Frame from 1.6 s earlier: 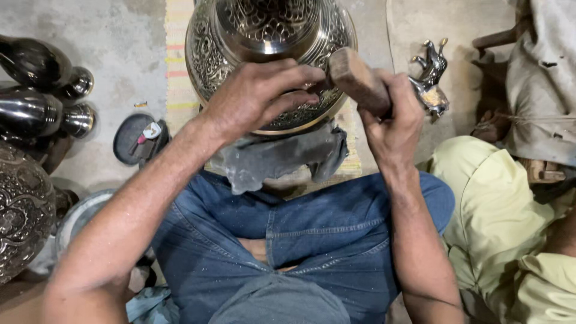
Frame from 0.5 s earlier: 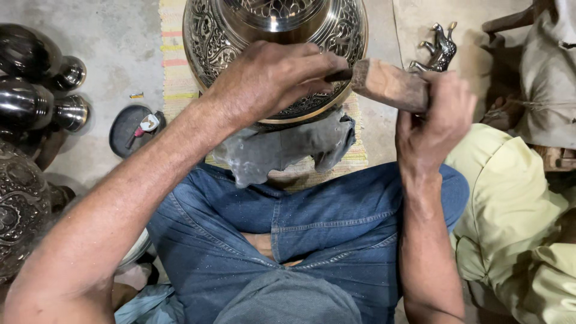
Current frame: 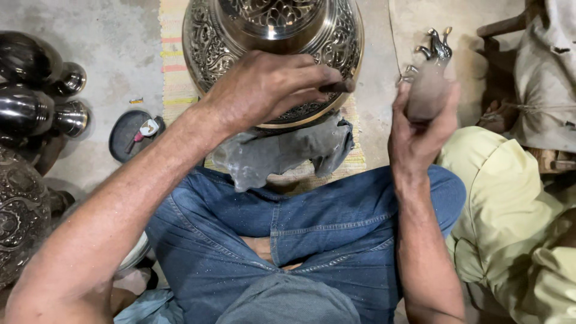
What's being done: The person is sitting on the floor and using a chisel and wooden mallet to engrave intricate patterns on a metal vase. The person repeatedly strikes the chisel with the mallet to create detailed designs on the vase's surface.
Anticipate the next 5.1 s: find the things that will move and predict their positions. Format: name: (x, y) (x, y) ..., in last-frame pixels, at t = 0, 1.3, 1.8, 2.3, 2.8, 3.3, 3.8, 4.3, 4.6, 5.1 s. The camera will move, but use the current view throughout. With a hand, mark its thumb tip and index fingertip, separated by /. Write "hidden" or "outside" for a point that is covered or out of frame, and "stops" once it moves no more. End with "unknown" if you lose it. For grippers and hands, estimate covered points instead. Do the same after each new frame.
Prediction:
wooden block mallet: (427, 95) (397, 93) (403, 89) (393, 94) (394, 89) (396, 83) (411, 84) (417, 71) (389, 83) (404, 74)
small metal chisel: (337, 86) (333, 80) (335, 81) (329, 84) (325, 82) (326, 78) (332, 80) (328, 77) (312, 79) (323, 75)
left hand: (323, 98)/(335, 75) (324, 95)/(334, 67) (324, 96)/(335, 68) (323, 97)/(335, 71) (322, 97)/(330, 68) (319, 93)/(331, 67) (319, 96)/(328, 65) (320, 95)/(325, 70) (316, 97)/(315, 69) (314, 95)/(316, 69)
right hand: (403, 99)/(417, 91) (405, 105)/(418, 93) (405, 92)/(424, 85) (405, 103)/(415, 95) (412, 89)/(423, 74) (401, 93)/(417, 79) (411, 92)/(426, 77) (402, 85)/(425, 78) (404, 97)/(424, 70) (411, 90)/(421, 67)

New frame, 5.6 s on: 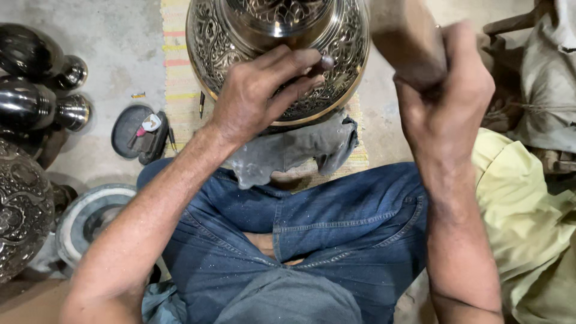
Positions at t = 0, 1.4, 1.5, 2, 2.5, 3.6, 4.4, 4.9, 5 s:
wooden block mallet: (414, 47) (406, 44) (414, 58) (421, 52) (396, 55) (409, 54) (399, 58) (406, 68) (390, 72)
small metal chisel: (319, 67) (297, 70) (275, 96) (267, 103) (268, 102) (265, 107) (264, 109) hidden hidden
left hand: (314, 85)/(314, 58) (301, 85)/(297, 63) (301, 87)/(295, 70) (293, 85)/(287, 69) (294, 89)/(279, 65) (289, 92)/(274, 66) (290, 92)/(282, 82) (287, 96)/(277, 83) (283, 97)/(271, 79)
right hand: (418, 84)/(431, 60) (425, 66)/(418, 50) (426, 65)/(420, 47) (424, 64)/(418, 44) (419, 66)/(415, 50) (418, 49)/(417, 47) (408, 66)/(400, 48) stops

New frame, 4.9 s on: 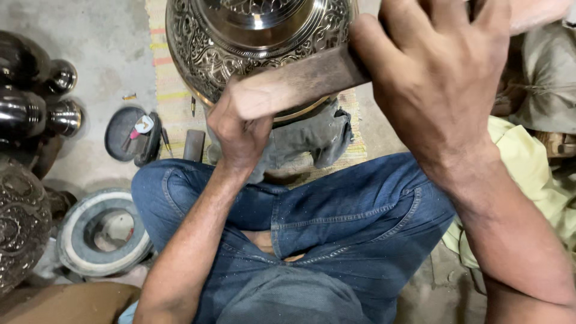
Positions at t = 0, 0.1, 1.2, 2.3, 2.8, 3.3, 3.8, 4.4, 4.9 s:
wooden block mallet: (400, 52) (382, 57) (377, 52) (395, 45) (394, 50) (399, 49) (387, 54) (395, 60) (384, 63)
small metal chisel: hidden hidden hidden hidden hidden (251, 108) (261, 102) (257, 105) (113, 40)
left hand: (278, 87)/(265, 73) (273, 89)/(259, 70) (269, 92)/(253, 75) (274, 94)/(260, 80) (272, 90)/(256, 75) (277, 90)/(260, 72) (289, 88)/(282, 70) (284, 82)/(276, 62) (124, 31)/(136, 34)
right hand: (400, 53)/(390, 28) (404, 53)/(394, 27) (399, 54)/(385, 18) (398, 62)/(392, 39) (397, 53)/(393, 38) (405, 49)/(395, 29) (406, 62)/(401, 49) (405, 48)/(408, 35) (363, 55)/(374, 50)

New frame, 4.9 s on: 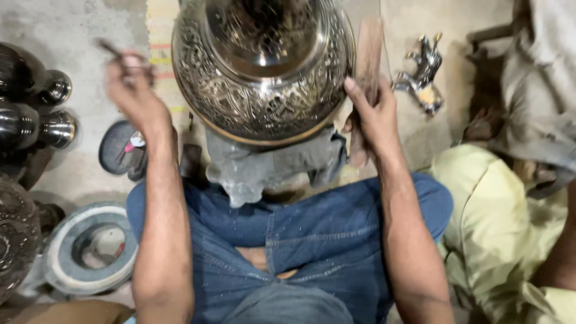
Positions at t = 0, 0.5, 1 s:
wooden block mallet: (365, 90) (372, 50) (367, 72)
small metal chisel: (117, 57) (159, 88) (157, 83)
large engraved metal vase: (264, 59) (263, 45) (265, 44)
left hand: (128, 50)/(139, 52) (169, 92)/(163, 89) (166, 82)/(169, 78)
right hand: (347, 82)/(357, 79) (353, 38)/(350, 39) (358, 52)/(358, 56)

